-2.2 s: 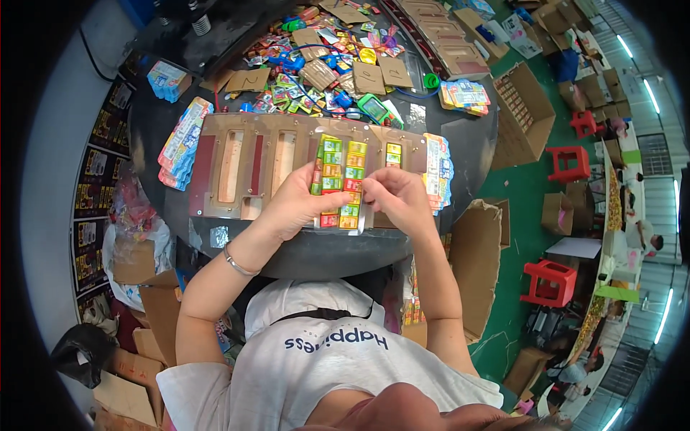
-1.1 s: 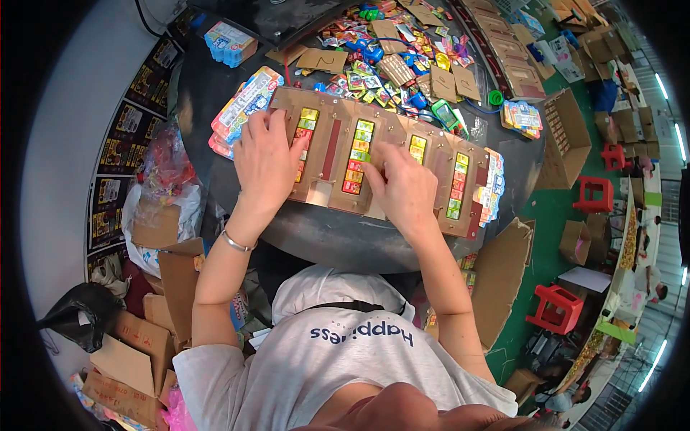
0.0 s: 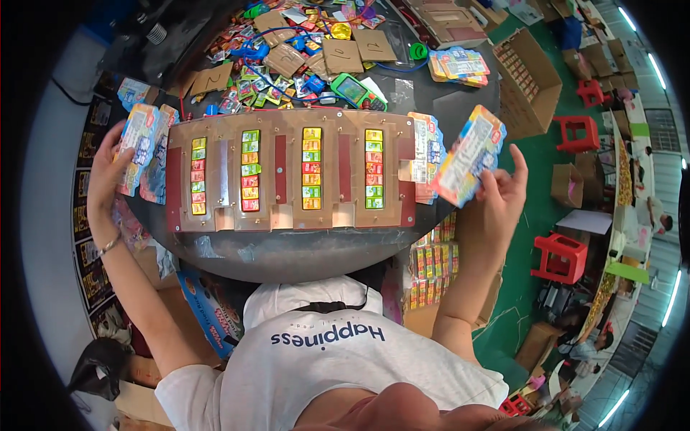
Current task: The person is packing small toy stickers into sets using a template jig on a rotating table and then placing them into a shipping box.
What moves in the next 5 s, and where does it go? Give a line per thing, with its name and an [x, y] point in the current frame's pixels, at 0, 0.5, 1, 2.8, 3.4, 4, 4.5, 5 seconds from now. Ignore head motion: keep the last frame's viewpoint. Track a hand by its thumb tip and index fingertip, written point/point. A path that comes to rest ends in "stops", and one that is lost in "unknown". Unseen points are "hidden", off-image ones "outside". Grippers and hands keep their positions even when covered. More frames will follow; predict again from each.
colorful printed backing card: [470, 156] [379, 169] stops
colorful printed backing card: [137, 148] [322, 172] [314, 174] [316, 169] [308, 156] stops
colorful printed backing card: [427, 156] [427, 156] [427, 156] [427, 156] [427, 159] [295, 184] [273, 164] [283, 163]
colorful printed backing card: [161, 156] [161, 156] [161, 156] [161, 156] [159, 128] [194, 177] [207, 168] [223, 166]
left hand: [132, 149]/[132, 129] [317, 192]/[310, 148] [312, 183]/[303, 128] [317, 210]/[324, 149] [164, 141]/[149, 134] [190, 188]/[173, 139] [204, 182]/[189, 140] [213, 206]/[204, 142]
right hand: [482, 171]/[500, 148] [388, 188]/[395, 149] [375, 205]/[395, 153] [378, 201]/[398, 151] [422, 169]/[446, 150] [322, 181]/[321, 150] [276, 186]/[271, 145] [279, 191]/[275, 139]

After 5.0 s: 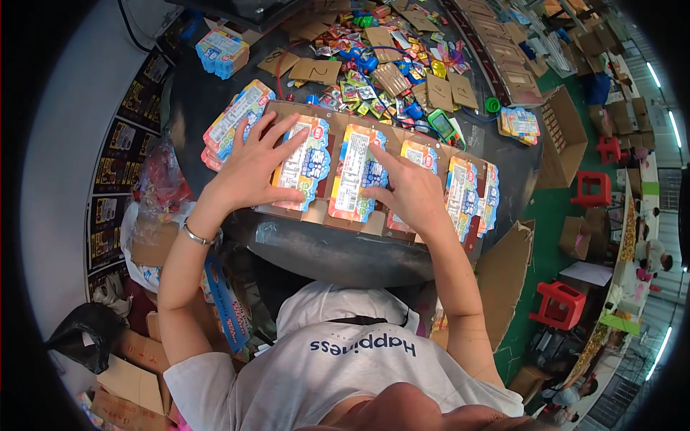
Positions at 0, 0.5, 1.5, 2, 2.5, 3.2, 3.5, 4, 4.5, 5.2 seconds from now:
round black rotating table: [361, 119] [351, 130] [334, 131] [365, 115] stops
colorful printed backing card: [360, 173] [332, 174] hidden hidden hidden hidden hidden hidden hidden hidden
colorful printed backing card: [301, 162] [275, 163] hidden hidden hidden hidden hidden hidden hidden hidden
yellow and red sticker strip: hidden hidden hidden [447, 256] [497, 283] [457, 198] [468, 197] stops
yellow multicolor sticker strip: hidden hidden hidden hidden [498, 283] [430, 200] [431, 195] [423, 182] stops
green and red sticker strip: hidden hidden hidden hidden [473, 282] [381, 185] [384, 187] [366, 189] [354, 172] [336, 174]
red multicolor sticker strip: hidden hidden hidden hidden [486, 281] [393, 191] [385, 191] [343, 188] [298, 163] [299, 168]
left hand: [297, 198]/[303, 133] [277, 287]/[284, 281] [154, 158]/[167, 161] [292, 168]/[291, 143] [486, 311]/[489, 286] [414, 207]/[414, 191] [406, 208]/[405, 187] [360, 205]/[357, 180] [295, 164]/[279, 151] [231, 137]/[216, 125]
right hand: [371, 199]/[378, 151] [526, 180]/[518, 178] [445, 254]/[447, 252] [440, 251]/[443, 248] [488, 290]/[489, 269] [461, 191]/[473, 200] [434, 184]/[430, 191] [384, 183]/[391, 194] [368, 185]/[377, 174] [484, 209]/[507, 193]

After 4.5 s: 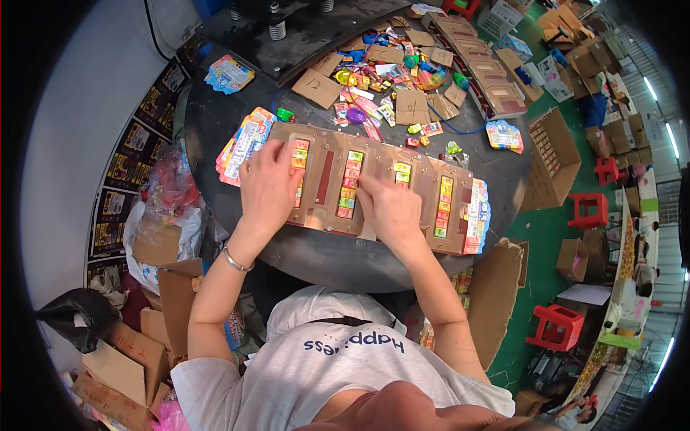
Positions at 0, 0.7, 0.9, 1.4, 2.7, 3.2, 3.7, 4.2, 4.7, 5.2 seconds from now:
round black rotating table: [361, 135] [361, 135] [361, 135] [361, 135] [361, 135] [361, 135] [361, 135] [361, 135] [364, 150] [365, 160]
green and red sticker strip: [349, 184] [332, 185] [332, 185] [332, 185] [332, 185] [332, 185] [332, 185] hidden hidden hidden
colorful printed backing card: [477, 215] [477, 215] [481, 212] [453, 209] stops
colorful printed backing card: [247, 144] [240, 143] [234, 145] [241, 143] [408, 197] [404, 190] stops
colorful printed backing card: hidden hidden hidden [483, 203] [483, 203] [474, 214] [425, 202] [348, 177] [395, 157] [395, 157]
colorful printed backing card: hidden hidden hidden hidden [268, 141] [239, 141] [268, 167] [305, 175] [298, 170] [298, 170]
left hand: [296, 171]/[282, 158] [241, 145]/[228, 134] [231, 142]/[220, 136] [247, 140]/[233, 124] [393, 222]/[401, 173] [242, 140]/[229, 125] [271, 161]/[272, 130] [301, 203]/[305, 148] [275, 319]/[284, 308] [203, 203]/[217, 202]
right hand: [359, 192]/[367, 183] [472, 222]/[494, 207] [479, 215]/[498, 202] [457, 216]/[458, 192] [437, 240]/[457, 199] [473, 216]/[492, 201] [441, 209]/[453, 175] [364, 207]/[376, 174] [521, 203]/[524, 207] [441, 264]/[444, 257]

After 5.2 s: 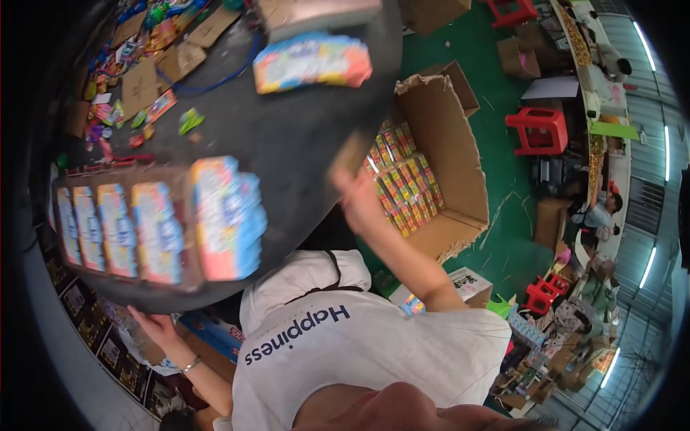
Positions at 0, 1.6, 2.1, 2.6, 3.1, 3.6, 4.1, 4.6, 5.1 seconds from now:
round black rotating table: [205, 124] [189, 105] stops
multicolor sticker strip: hidden [411, 152] [287, 215] [253, 129] [221, 140] stops
multicolor sticker strip: hidden [409, 152] [275, 224] [186, 200] [203, 170] [169, 179] stops
multicolor sticker strip: hidden [407, 151] [293, 179] [215, 166] [186, 185] [199, 168] [196, 175] [185, 194] [185, 194]
multicolor sticker strip: hidden [405, 151] [267, 202] [174, 198] [145, 233] [127, 238] [131, 249] stops
colorful printed backing card: hidden [308, 64] [308, 64] [308, 64] [308, 64] [308, 64] [308, 64] [326, 60] [353, 53]
colorful printed backing card: hidden [108, 261] [108, 261] [108, 261] [108, 261] [108, 261] [108, 261] [113, 247] [99, 264]
left hand: [134, 304]/[141, 287] [375, 243]/[371, 199] [314, 214]/[308, 195] [215, 190]/[207, 164] [169, 221]/[164, 202] [129, 223]/[139, 235] [128, 238]/[112, 226] [112, 236]/[100, 239] [94, 256]/[76, 241]
right hand: [336, 174]/[338, 160] [412, 147]/[409, 138] [312, 185]/[318, 180] [268, 110]/[286, 96] [226, 141]/[240, 135] [179, 181]/[189, 172] [195, 194]/[175, 180] [334, 71]/[345, 45] [359, 60]/[355, 28]

